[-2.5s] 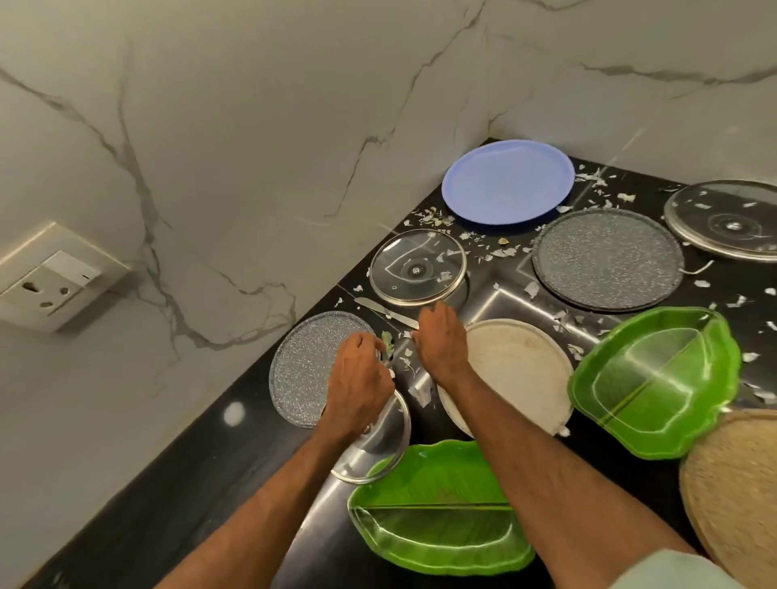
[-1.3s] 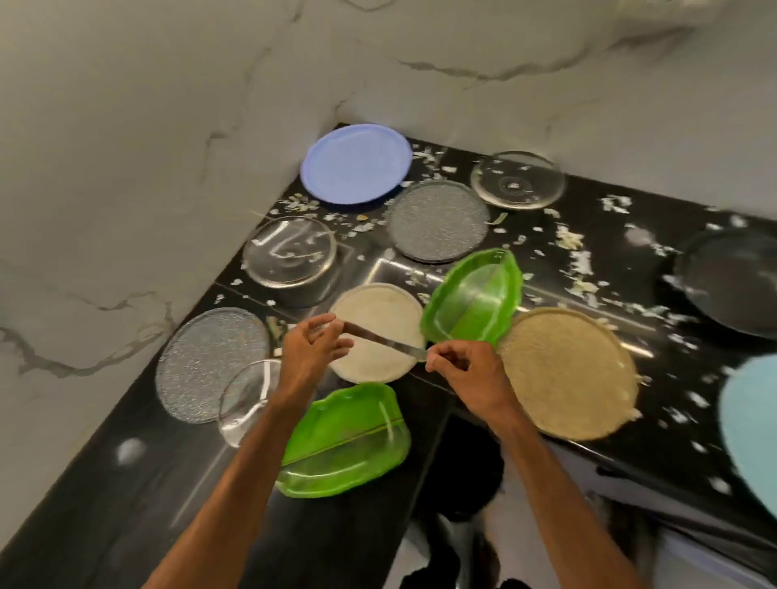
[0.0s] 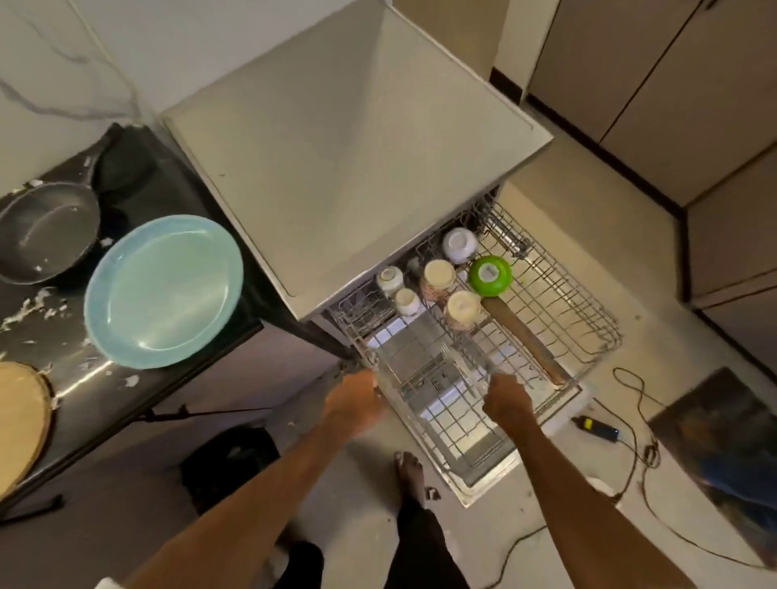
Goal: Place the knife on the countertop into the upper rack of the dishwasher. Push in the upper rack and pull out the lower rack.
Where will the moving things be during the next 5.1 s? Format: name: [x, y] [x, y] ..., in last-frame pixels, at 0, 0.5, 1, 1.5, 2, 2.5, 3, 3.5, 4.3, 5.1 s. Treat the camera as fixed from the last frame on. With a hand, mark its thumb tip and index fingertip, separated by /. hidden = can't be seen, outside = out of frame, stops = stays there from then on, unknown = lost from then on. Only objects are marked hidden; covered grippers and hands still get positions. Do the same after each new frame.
left hand: [371, 396]/[373, 391] [366, 397]/[367, 386] [353, 411]/[356, 402] [343, 412]/[346, 404] [252, 422]/[255, 416] [155, 490]/[162, 498] outside outside outside outside
right hand: [490, 397]/[494, 388] [456, 349]/[465, 343] [449, 348]/[454, 344] [450, 352]/[451, 353] [332, 366]/[328, 364] [246, 450]/[245, 459] outside outside outside outside

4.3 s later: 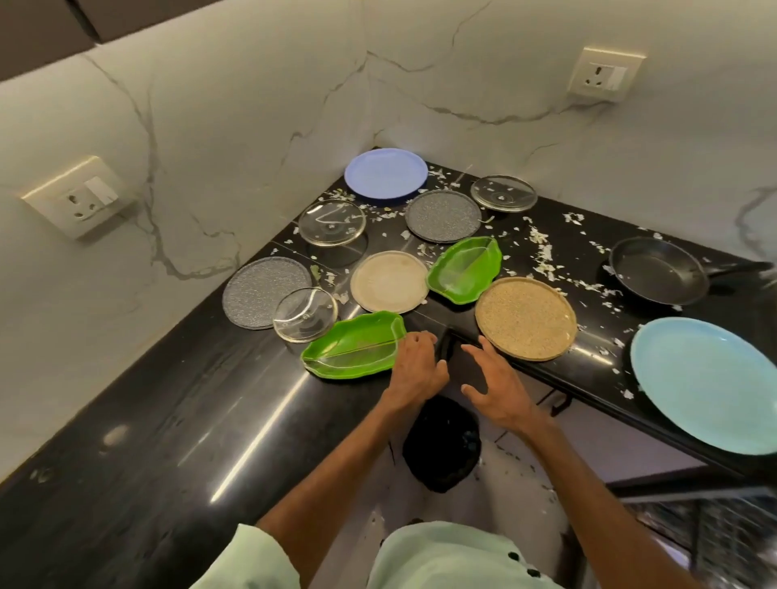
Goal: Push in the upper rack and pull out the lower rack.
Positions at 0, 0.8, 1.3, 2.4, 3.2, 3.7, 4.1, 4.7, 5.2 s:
upper dishwasher rack: [716, 540] [716, 540] [716, 540] [716, 540] outside outside outside stops
left hand: [442, 366]/[429, 352] [498, 393]/[496, 376] [752, 568]/[755, 566] outside outside outside outside [727, 577]/[733, 552] outside
right hand: [463, 390]/[465, 348] [523, 410]/[523, 387] outside outside outside outside outside outside outside

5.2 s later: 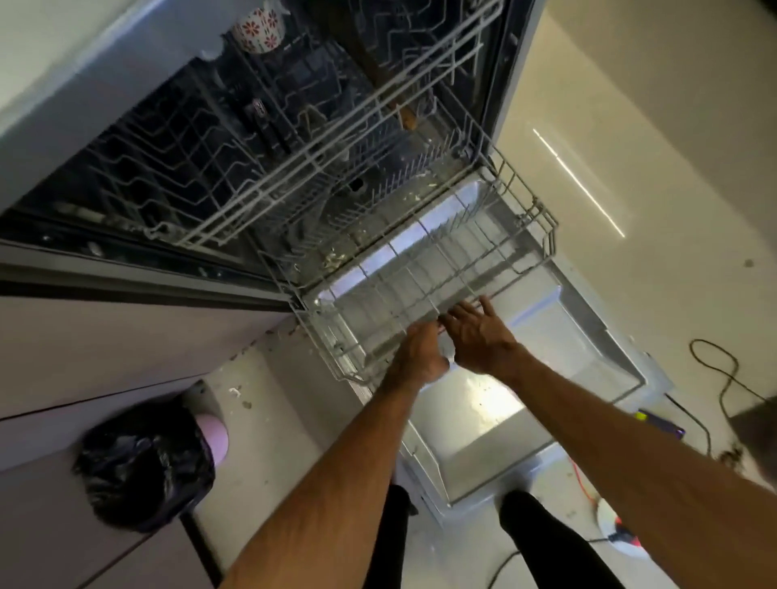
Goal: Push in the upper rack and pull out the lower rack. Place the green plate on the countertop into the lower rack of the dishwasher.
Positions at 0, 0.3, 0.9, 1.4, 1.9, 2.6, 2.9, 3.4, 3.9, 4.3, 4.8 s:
lower dishwasher rack: [395, 243] [453, 305] [456, 320] [449, 318] stops
left hand: [443, 361]/[442, 330] [521, 473]/[510, 432] [516, 533]/[508, 479] outside unknown
right hand: [452, 349]/[439, 315] [525, 448]/[515, 417] [544, 508]/[528, 453] outside unknown

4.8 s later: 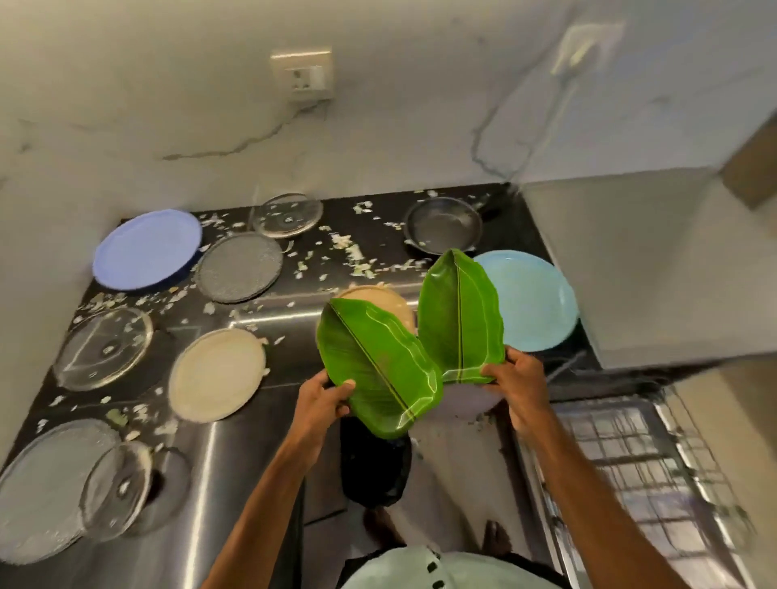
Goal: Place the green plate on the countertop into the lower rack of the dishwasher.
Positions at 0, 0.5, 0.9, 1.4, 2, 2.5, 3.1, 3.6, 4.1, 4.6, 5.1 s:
green leaf-shaped plate: [379, 367] [619, 385] [718, 429] [664, 442] [625, 422] [626, 428] [624, 429] [626, 444] [684, 482] [694, 493] [671, 489]
green leaf-shaped plate: [460, 317] [722, 388] outside [749, 518] [699, 494] [674, 495] [667, 497] [657, 506] [694, 525] [656, 501] [653, 501]
left hand: [354, 389]/[359, 379] [606, 381]/[611, 390] [707, 410]/[709, 413] [664, 433]/[660, 427] [627, 429]/[628, 423] [630, 436]/[629, 432] [628, 436]/[626, 431] [630, 451]/[630, 445] [674, 473]/[669, 468] [624, 492]/[652, 488] [616, 493]/[650, 487]
right hand: [484, 375]/[483, 356] [728, 459]/[722, 439] outside [737, 548]/[735, 542] [715, 538]/[710, 520] [690, 531]/[681, 514] [683, 538]/[677, 518] [654, 534]/[672, 532] [724, 509]/[723, 501] [735, 520]/[728, 505] [703, 514]/[699, 499]

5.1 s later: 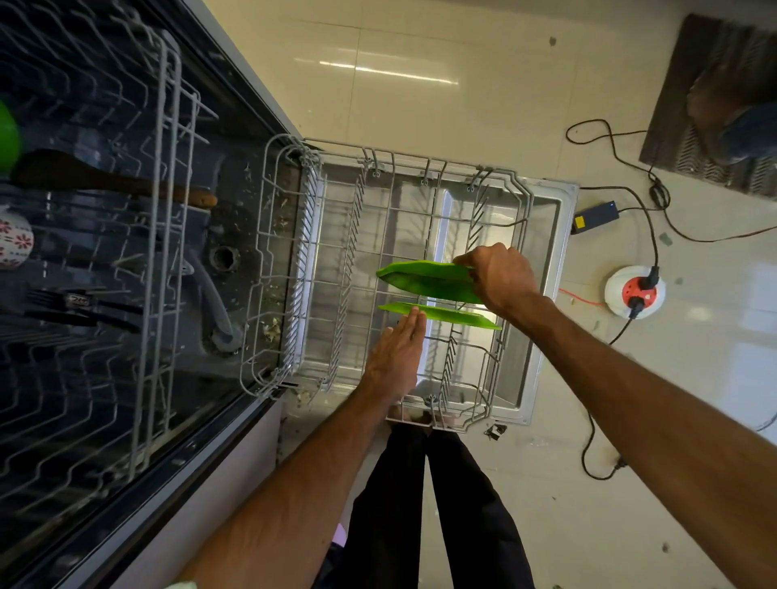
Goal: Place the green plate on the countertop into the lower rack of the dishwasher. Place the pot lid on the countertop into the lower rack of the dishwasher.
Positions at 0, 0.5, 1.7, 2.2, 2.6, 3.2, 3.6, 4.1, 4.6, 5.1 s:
green leaf-shaped plate: [431, 281] [430, 289] [431, 286] [430, 299] [430, 301] [442, 312] [442, 312] hidden hidden hidden
left hand: [413, 370]/[420, 309] [408, 367]/[415, 308] [414, 366]/[424, 307] [415, 371]/[422, 312] [411, 370]/[415, 312] [279, 523]/[275, 456] unknown
right hand: [474, 275]/[455, 255] [465, 288]/[464, 272] [480, 293]/[467, 270] [478, 309]/[471, 298] [485, 325]/[479, 308] [346, 473]/[316, 465] unknown

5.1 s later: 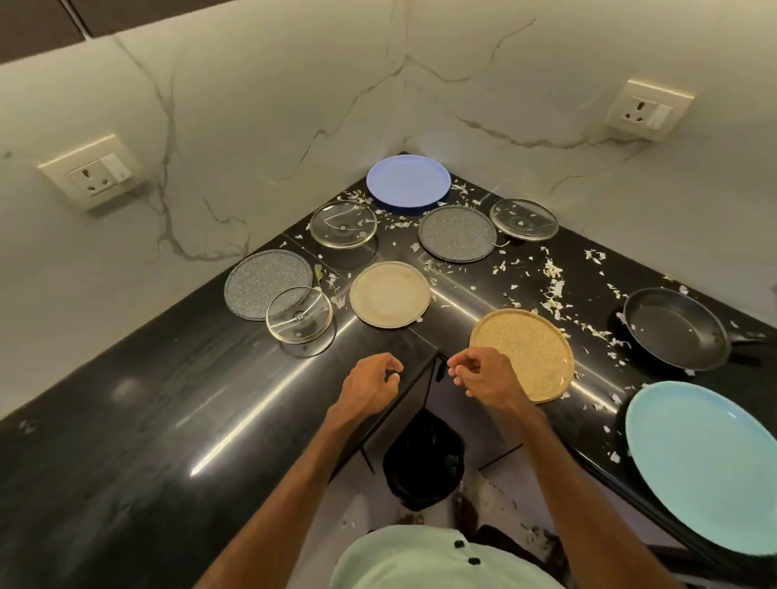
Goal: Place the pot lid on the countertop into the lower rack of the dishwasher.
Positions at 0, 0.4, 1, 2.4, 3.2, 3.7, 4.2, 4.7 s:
glass pot lid: [299, 315] [299, 315] [299, 315] [314, 280] [304, 274] [367, 281] [608, 431] outside
glass pot lid: [342, 225] [342, 225] [342, 225] [342, 225] [344, 222] [430, 267] [622, 404] outside
left hand: [395, 376]/[402, 371] [412, 361]/[428, 350] [461, 349]/[478, 336] [303, 294]/[310, 293] [294, 288]/[301, 285] [345, 264]/[351, 274] [626, 380]/[621, 394] outside
right hand: [463, 369]/[452, 369] [488, 355]/[481, 353] [515, 341]/[512, 337] [363, 270]/[361, 275] [353, 235]/[352, 233] [450, 286]/[451, 273] [664, 455]/[663, 428] outside

